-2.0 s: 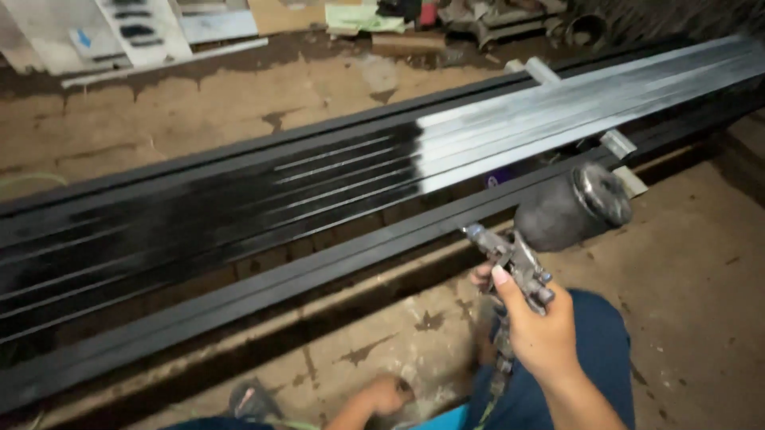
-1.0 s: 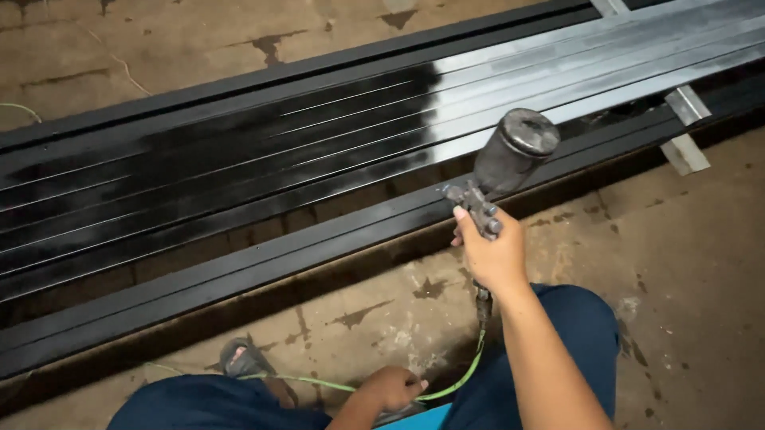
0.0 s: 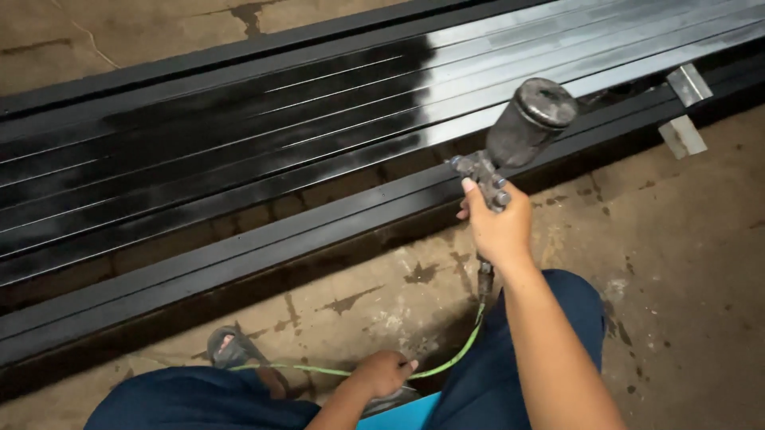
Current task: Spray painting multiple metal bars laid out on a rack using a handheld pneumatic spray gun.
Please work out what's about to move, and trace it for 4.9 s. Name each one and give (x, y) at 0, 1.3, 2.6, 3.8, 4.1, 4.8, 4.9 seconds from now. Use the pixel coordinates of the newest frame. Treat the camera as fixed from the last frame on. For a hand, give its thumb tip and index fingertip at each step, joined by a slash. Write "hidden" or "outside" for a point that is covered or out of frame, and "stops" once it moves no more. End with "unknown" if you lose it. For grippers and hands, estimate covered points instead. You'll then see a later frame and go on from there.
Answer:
metal spray gun with paint cup: (502, 159) (520, 161) (513, 146) (508, 144) (540, 138) (501, 120) (493, 119)
green air hose: (356, 374) (362, 372) (364, 366) (367, 364) (370, 362) (388, 364) (387, 365)
left hand: (418, 361)/(405, 368) (423, 361)/(412, 365) (425, 355)/(418, 358) (428, 357)/(422, 355) (430, 351)/(421, 355) (461, 361)/(456, 361) (461, 362)/(457, 362)
right hand: (469, 182)/(470, 204) (487, 182)/(487, 206) (484, 166)/(484, 187) (479, 167)/(479, 182) (507, 159)/(504, 173) (474, 144)/(481, 169) (468, 144)/(473, 166)

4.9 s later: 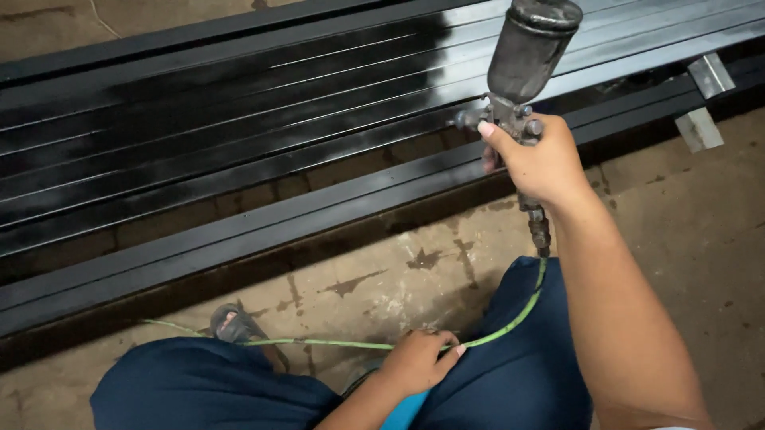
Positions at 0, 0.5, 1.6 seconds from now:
metal spray gun with paint cup: (512, 100) (552, 96) (529, 109)
right hand: (484, 126)/(488, 149) (518, 117)/(520, 150) (498, 134)/(500, 158)

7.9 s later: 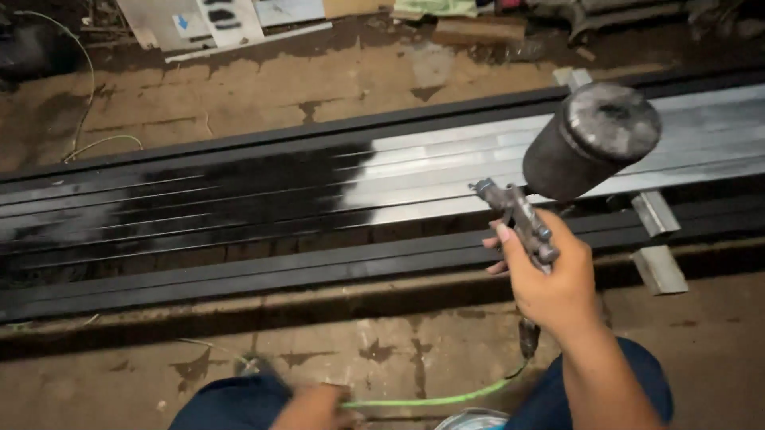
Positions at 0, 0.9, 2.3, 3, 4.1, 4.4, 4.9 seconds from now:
metal spray gun with paint cup: (541, 193) (548, 174) (458, 210) (406, 206) (435, 210) (475, 207) (497, 205)
green air hose: (382, 403) (334, 350) (307, 376) (301, 357) (306, 354) (312, 356) (314, 357)
left hand: (348, 419)/(333, 413) (247, 318)/(235, 321) (261, 329)/(245, 324) (274, 322)/(263, 319) (275, 321)/(266, 322) stops
right hand: (501, 231)/(499, 227) (510, 213)/(512, 210) (431, 230)/(448, 243) (387, 233)/(398, 241) (415, 234)/(427, 237) (454, 228)/(465, 232) (472, 223)/(480, 232)

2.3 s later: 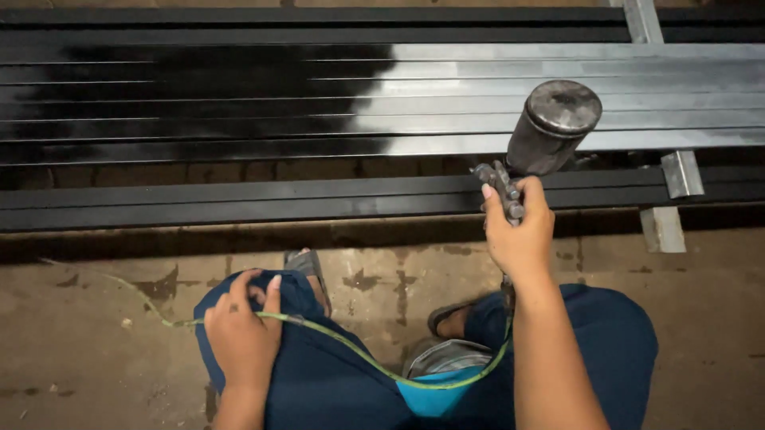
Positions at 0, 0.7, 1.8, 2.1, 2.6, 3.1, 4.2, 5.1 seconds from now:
metal spray gun with paint cup: (525, 167) (459, 155) (489, 162) (538, 163) (569, 163) (506, 158) (443, 162) (525, 164)
green air hose: (331, 333) (323, 312) (328, 309) (334, 311) (336, 312) (332, 311) (325, 313) (333, 313)
left hand: (280, 283)/(261, 275) (292, 274)/(280, 270) (293, 273)/(284, 274) stops
right hand: (486, 188)/(505, 204) (433, 186)/(444, 197) (461, 189)/(475, 193) (507, 185)/(519, 191) (532, 181)/(540, 193) (478, 185)/(488, 193) (420, 191)/(429, 199) (494, 187)/(502, 193)

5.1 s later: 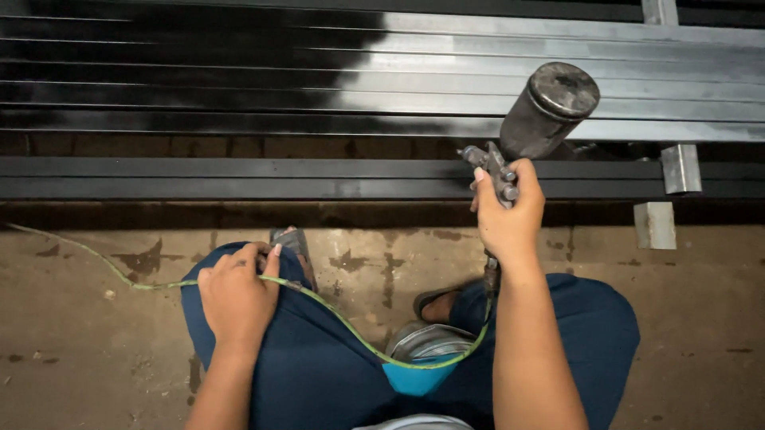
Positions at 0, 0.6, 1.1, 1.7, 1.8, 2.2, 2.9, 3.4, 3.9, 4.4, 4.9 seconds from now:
metal spray gun with paint cup: (518, 149) (572, 152) (559, 157) (499, 149) (492, 147) (448, 146) (434, 146) (519, 146) (586, 146) (572, 140) (532, 139)
right hand: (483, 172)/(491, 180) (533, 170)/(540, 181) (524, 174)/(527, 185) (471, 176)/(479, 187) (462, 175)/(471, 186) (421, 181)/(436, 186) (405, 179)/(419, 184) (482, 168)/(491, 177) (545, 163)/(553, 172) (539, 155)/(543, 167) (500, 158)/(505, 169)

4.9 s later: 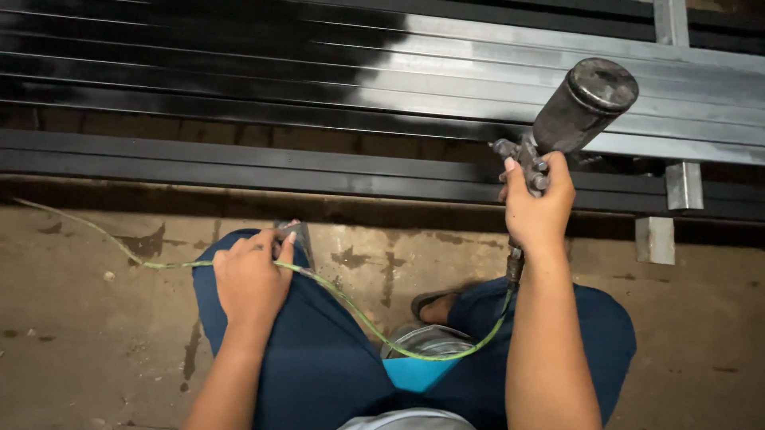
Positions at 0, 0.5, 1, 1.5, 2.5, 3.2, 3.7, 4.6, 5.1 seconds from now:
metal spray gun with paint cup: (547, 145) (498, 132) (449, 124) (414, 120) (483, 125) (542, 135) (583, 141) (563, 145) (534, 143)
right hand: (514, 161)/(519, 173) (465, 158)/(474, 166) (420, 158)/(430, 165) (387, 153)/(396, 161) (454, 150)/(459, 157) (509, 151)/(514, 158) (545, 154)/(552, 162) (527, 161)/(532, 171) (503, 162)/(506, 171)

